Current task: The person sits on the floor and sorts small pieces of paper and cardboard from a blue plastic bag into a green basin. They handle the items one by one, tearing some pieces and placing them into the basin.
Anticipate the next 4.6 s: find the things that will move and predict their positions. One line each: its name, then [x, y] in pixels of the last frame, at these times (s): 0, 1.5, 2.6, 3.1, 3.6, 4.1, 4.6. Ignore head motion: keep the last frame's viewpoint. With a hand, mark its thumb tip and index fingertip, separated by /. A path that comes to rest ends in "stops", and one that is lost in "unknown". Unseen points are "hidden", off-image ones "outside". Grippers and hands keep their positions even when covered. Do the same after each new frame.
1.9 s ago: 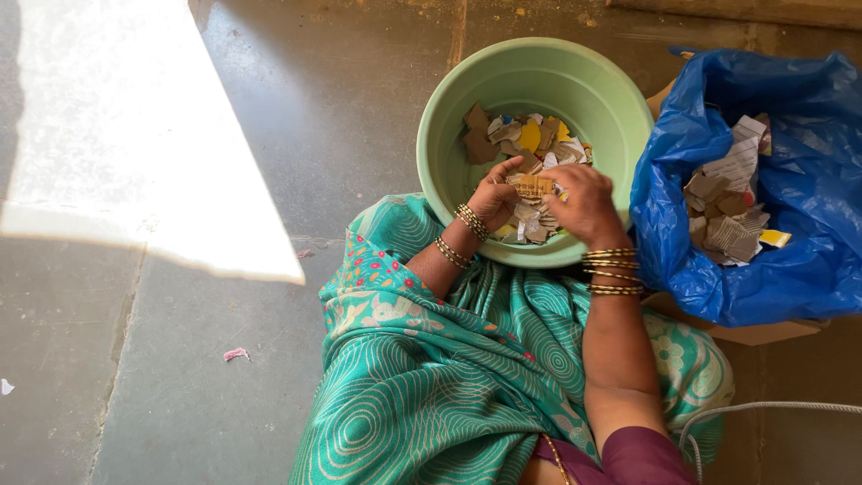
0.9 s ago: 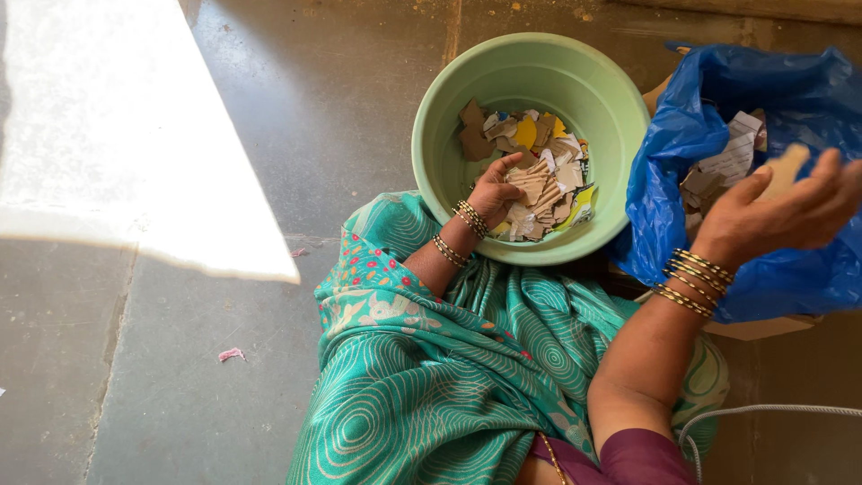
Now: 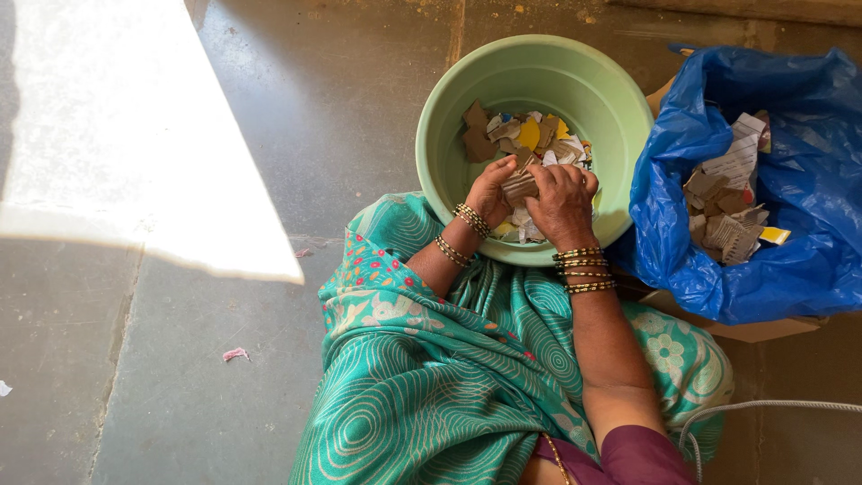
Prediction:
corrugated cardboard piece: hidden [538, 174] [742, 237] stops
white paper scrap: hidden hidden [566, 171] [724, 248] stops
pale green cardboard piece: hidden hidden [509, 187] [517, 181] [627, 205] [769, 237] [769, 237]
left hand: [511, 163]/[517, 156] [522, 196]/[519, 158] [512, 175]/[505, 158] [481, 150]/[512, 150] [513, 156]/[515, 150] [478, 131]/[453, 94] [481, 135]/[459, 102]
right hand: [527, 201]/[529, 167] [539, 185]/[560, 147] [580, 177]/[600, 140] [615, 171]/[629, 150] [653, 164]/[645, 152] [543, 180]/[553, 150] [535, 152]/[567, 138]

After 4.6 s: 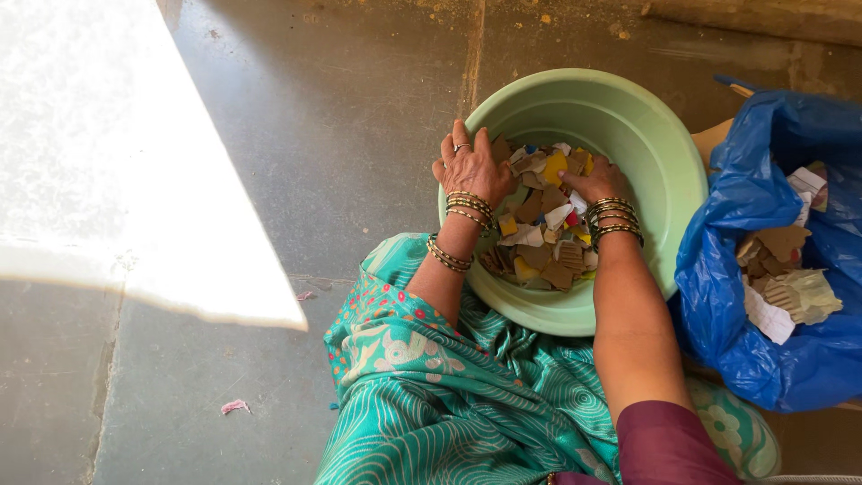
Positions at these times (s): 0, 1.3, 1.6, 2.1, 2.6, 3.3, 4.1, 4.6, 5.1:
left hand: [504, 169]/[481, 130] [519, 170]/[492, 136] [519, 169]/[491, 137] [520, 169]/[493, 138] [518, 168]/[494, 138] [524, 167]/[503, 139] [524, 167]/[504, 140] [524, 168]/[503, 143] [519, 157]/[495, 127]
right hand: [558, 177]/[593, 160] [498, 234]/[503, 226] [555, 183]/[566, 189] [549, 216]/[559, 218] [510, 245]/[518, 215] [500, 216]/[494, 193] [491, 243]/[495, 232] [490, 243]/[497, 238] [522, 242]/[506, 212]

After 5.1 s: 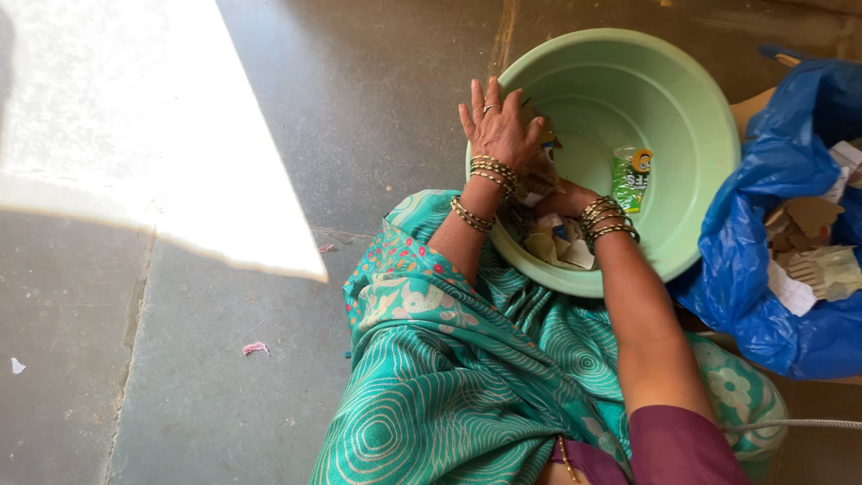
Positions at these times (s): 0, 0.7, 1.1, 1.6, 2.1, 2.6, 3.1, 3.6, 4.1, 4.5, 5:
green plastic basin: [603, 162] [593, 146] stops
large handful of cardboard scraps: [541, 182] [631, 161] [589, 175] [568, 150] [553, 154] [551, 149] [552, 158] [541, 143] [534, 149] [542, 148] [549, 155]
left hand: [540, 123]/[516, 93] [564, 159]/[599, 169] [579, 150]/[600, 158] [582, 174]/[588, 151] [562, 171]/[563, 150] [569, 176]/[570, 144] [570, 170]/[569, 140] [568, 162]/[565, 141] [555, 171]/[555, 144] [565, 165]/[564, 146] [559, 168]/[558, 151]
right hand: [537, 214]/[522, 184] [620, 164]/[639, 134] [593, 178]/[595, 160] [591, 178]/[593, 158] [593, 195]/[582, 144] [597, 184]/[592, 152] [576, 188]/[571, 162] [604, 172]/[609, 151] [668, 158]/[668, 144] outside [583, 209]/[587, 169]

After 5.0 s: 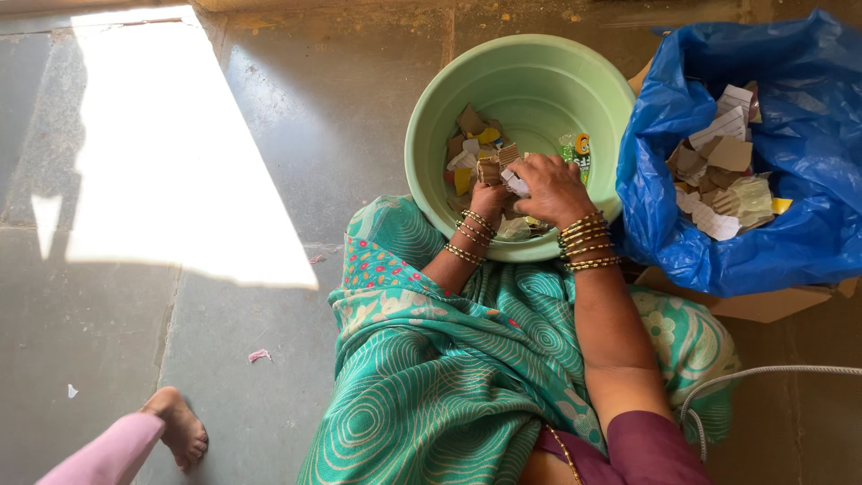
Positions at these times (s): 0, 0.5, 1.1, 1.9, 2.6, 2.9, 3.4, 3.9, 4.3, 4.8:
right hand: [519, 203]/[513, 168] [539, 172]/[527, 156] [547, 160]/[539, 144] [547, 193]/[527, 169] [674, 120]/[676, 90] [618, 144]/[624, 124] [533, 170]/[523, 159] [662, 120]/[676, 98] [509, 186]/[509, 159] [681, 122]/[705, 87]

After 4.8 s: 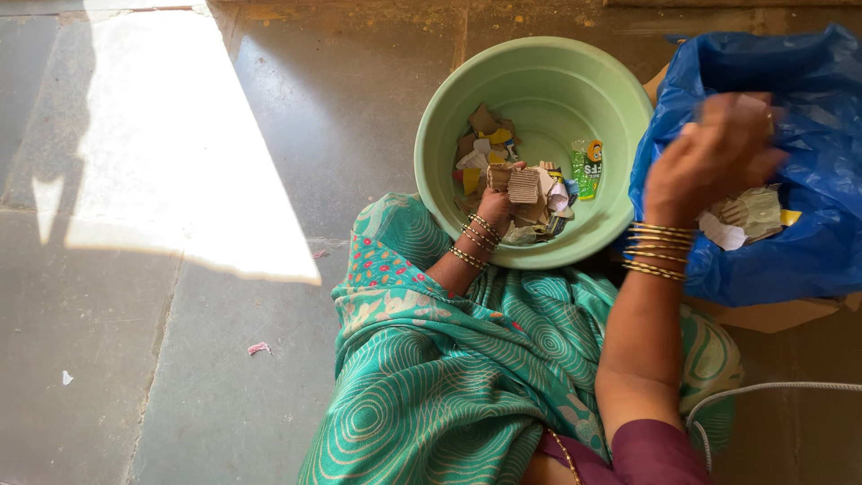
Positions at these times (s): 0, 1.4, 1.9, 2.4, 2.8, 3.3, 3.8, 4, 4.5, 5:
yellow printed strip: hidden hidden [545, 162] [559, 156] [562, 162] [548, 163] [724, 123] [777, 143] [699, 192] [699, 192]
left hand: [524, 189]/[522, 164] [523, 196]/[520, 162] [522, 196]/[519, 162] [519, 195]/[514, 163] [521, 199]/[517, 164] [529, 202]/[525, 162] [522, 200]/[520, 164] [523, 200]/[520, 163] [533, 201]/[533, 181] [534, 203]/[535, 184]
right hand: [697, 127]/[723, 93] [614, 150]/[627, 129] [570, 165]/[556, 161] [646, 142]/[632, 128] [659, 140]/[662, 118] [575, 152]/[569, 146] [797, 152]/[798, 115] [811, 173]/outside [518, 197]/[507, 154] [519, 191]/[512, 162]

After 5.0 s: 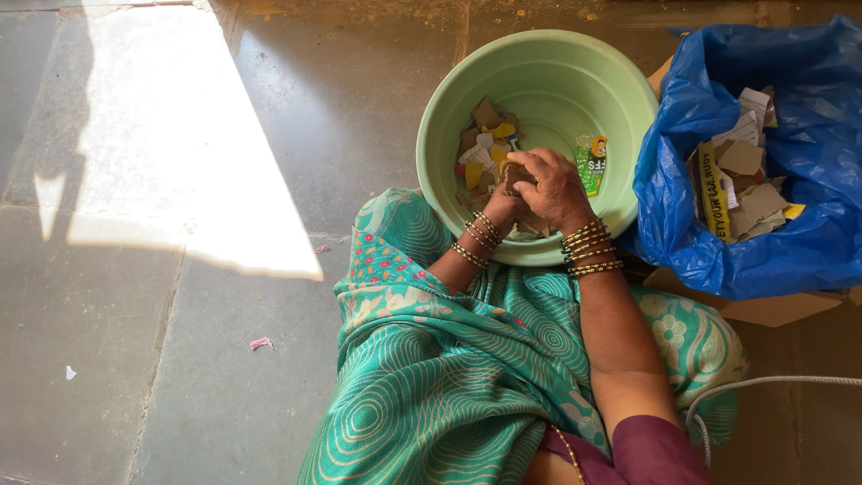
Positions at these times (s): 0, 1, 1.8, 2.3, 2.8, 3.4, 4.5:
large handful of cardboard scraps: [513, 178] [508, 179] [522, 186] [531, 190] [524, 181] stops
small ridged cardboard piece: hidden [500, 174] [550, 148] [600, 123] [759, 177] [759, 177] hidden
large yellow cardboard piece: hidden hidden hidden hidden hidden [541, 172] [725, 200]
left hand: [533, 199]/[534, 179] [532, 204]/[535, 170] [543, 198]/[543, 179] [533, 202]/[534, 169] [524, 191]/[520, 163] [524, 195]/[523, 162] [516, 186]/[513, 161]
right hand: [519, 188]/[513, 158] [689, 129]/[695, 100] [503, 192]/[498, 177] [620, 134]/[606, 118] [593, 146]/[592, 135] [550, 171]/[541, 154] [563, 179]/[553, 165]

